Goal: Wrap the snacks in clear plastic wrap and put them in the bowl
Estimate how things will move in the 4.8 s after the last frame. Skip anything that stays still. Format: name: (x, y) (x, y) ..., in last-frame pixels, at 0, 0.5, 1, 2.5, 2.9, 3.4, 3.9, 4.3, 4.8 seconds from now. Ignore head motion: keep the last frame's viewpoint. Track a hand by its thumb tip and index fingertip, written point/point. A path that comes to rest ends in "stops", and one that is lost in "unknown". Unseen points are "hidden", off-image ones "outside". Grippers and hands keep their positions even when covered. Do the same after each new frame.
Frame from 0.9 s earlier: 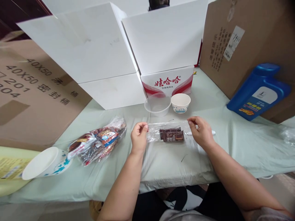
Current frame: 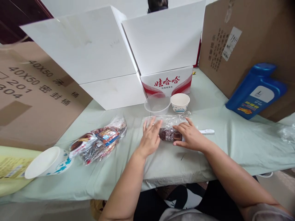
brown cocoa snack packets: (170, 135) (167, 146) (167, 149) (155, 100) (157, 107) stops
clear plastic wrap sheet: (167, 126) (163, 138) (163, 141) (172, 152) (168, 155) (172, 153) (172, 150) (170, 148) (174, 154)
white utility knife: (204, 131) (204, 131) (204, 131) (204, 131) (204, 131) (204, 131) (214, 135) (218, 140) (218, 140)
left hand: (156, 134)/(162, 121) (155, 157)/(156, 161) (160, 170)/(161, 175) (158, 165)/(157, 136) (154, 143)/(155, 135) (155, 147)/(150, 131) (159, 168)/(160, 160) (164, 194)/(162, 175) (154, 165)/(151, 166)
right hand: (173, 141)/(172, 129) (183, 148)/(185, 146) (170, 135)/(168, 127) (156, 105)/(154, 98) (163, 139)/(161, 134) (177, 132)/(181, 121) (215, 148)/(212, 138) (203, 171)/(207, 175) (206, 156)/(208, 157)

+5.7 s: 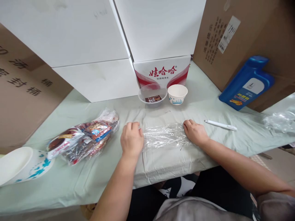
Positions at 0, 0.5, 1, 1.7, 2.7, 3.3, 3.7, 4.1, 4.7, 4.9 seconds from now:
clear plastic wrap sheet: (164, 136) (181, 136) (169, 132) (171, 132) (169, 132) (171, 132) (175, 136) (173, 136) (191, 153) (181, 135)
left hand: (143, 130)/(144, 126) (170, 153)/(169, 133) (145, 130)/(140, 125) (153, 137)/(149, 131) (139, 130)/(141, 126) (151, 149)/(151, 150) (150, 137)/(151, 137) (148, 134)/(147, 131) (183, 166)/(190, 151) (181, 165)/(187, 149)
right hand: (184, 125)/(185, 126) (196, 121)/(196, 119) (176, 161)/(168, 141) (164, 163)/(155, 145) (164, 163)/(155, 145) (189, 149)/(184, 135) (203, 139)/(199, 139) (199, 130)/(199, 128) (201, 157)/(195, 156) (190, 131)/(182, 131)

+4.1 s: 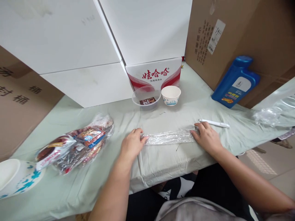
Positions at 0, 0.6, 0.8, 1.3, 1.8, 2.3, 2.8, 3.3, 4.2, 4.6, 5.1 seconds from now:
clear plastic wrap sheet: (169, 138) (186, 153) (176, 136) (175, 132) (170, 141) (168, 143) (168, 139) (166, 138) (167, 86) hidden hidden
left hand: (144, 137)/(143, 134) (179, 166)/(185, 152) (178, 166)/(183, 150) (176, 158)/(180, 146) (163, 143)/(170, 142) (165, 142)/(166, 137) (162, 145)/(167, 147) (161, 141)/(167, 139) (161, 140)/(162, 140) (164, 142)/(162, 139) (164, 142)/(164, 133)
right hand: (193, 130)/(194, 127) (195, 156)/(189, 156) (183, 132)/(176, 131) (173, 124)/(172, 116) (173, 137)/(167, 127) (174, 159)/(168, 154) (174, 144)/(170, 144) (168, 132)/(168, 130) (172, 88)/(170, 88) (139, 106)/(137, 104) (107, 125)/(102, 121)

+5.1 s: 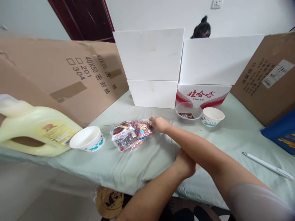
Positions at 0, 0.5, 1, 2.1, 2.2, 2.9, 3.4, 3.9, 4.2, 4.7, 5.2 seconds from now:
white utility knife: (267, 165) (267, 165) (248, 150) (237, 150) stops
pink and cream snack packets: (147, 123) (194, 141) (198, 141) (200, 147) (202, 146) (204, 148) (209, 148) (205, 153) (203, 153) stops
clear plastic wrap sheet: (147, 122) (194, 139) (199, 138) (200, 147) (201, 145) (207, 147) (209, 147) (205, 154) (202, 154) (200, 158) (201, 161)
left hand: (200, 160)/(201, 150) (196, 150)/(199, 143) (196, 151)/(201, 149) (191, 142)/(191, 142) (186, 140)/(186, 140) (190, 149)/(192, 149) (199, 151)/(203, 153) (190, 152)/(193, 155) (183, 151)/(188, 154) (200, 179)/(202, 178) (197, 170)/(197, 172)
right hand: (153, 124)/(149, 120) (207, 152)/(200, 150) (246, 153)/(243, 151) (213, 153)/(211, 150) (219, 149)/(217, 149) (227, 147)/(224, 147) (218, 154)/(214, 144) (218, 170)/(215, 171) (216, 168)/(218, 169) (218, 178)/(212, 182) (213, 183)/(214, 172)

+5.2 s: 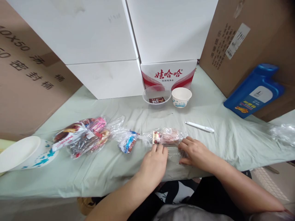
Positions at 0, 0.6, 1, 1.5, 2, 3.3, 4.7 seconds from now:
pink and cream snack packets: (166, 136) (166, 139) (165, 138) (165, 138) (157, 138) (159, 95) (159, 95)
clear plastic wrap sheet: (169, 144) (170, 154) (171, 145) (165, 145) (163, 151) (158, 139) (165, 143)
left hand: (164, 155)/(166, 156) (158, 152)/(161, 147) (169, 167)/(173, 165) (159, 140)/(157, 131) (154, 160)/(152, 141) (154, 163)/(153, 139) (157, 153)/(157, 154)
right hand: (180, 161)/(181, 151) (180, 147)/(180, 134) (181, 110)/(178, 112) (165, 129)/(163, 123) (161, 150)/(153, 140) (150, 123)/(147, 118) (190, 141)/(190, 143)

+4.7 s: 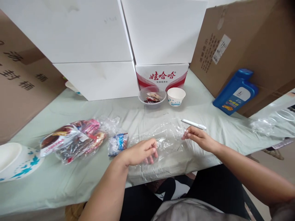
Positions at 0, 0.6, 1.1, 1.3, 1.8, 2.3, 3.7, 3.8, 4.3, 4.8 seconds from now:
clear plastic wrap sheet: (164, 140) (172, 152) (165, 146) (166, 149) (167, 167) (168, 164) (164, 164) (164, 165) (161, 166) (169, 154)
left hand: (156, 150)/(156, 152) (177, 195)/(176, 175) (168, 195)/(174, 177) (171, 189)/(173, 173) (155, 139)/(153, 136) (156, 142)/(156, 136) (151, 128)/(151, 132) (151, 129)/(150, 130) (156, 142)/(159, 136) (154, 135)/(156, 128)
right hand: (186, 136)/(186, 139) (153, 139)/(153, 132) (149, 115)/(149, 114) (153, 118)/(153, 119) (167, 162)/(159, 152) (167, 161)/(159, 153) (167, 182)/(154, 155) (167, 182)/(154, 155) (164, 172)/(157, 150) (190, 143)/(187, 132)

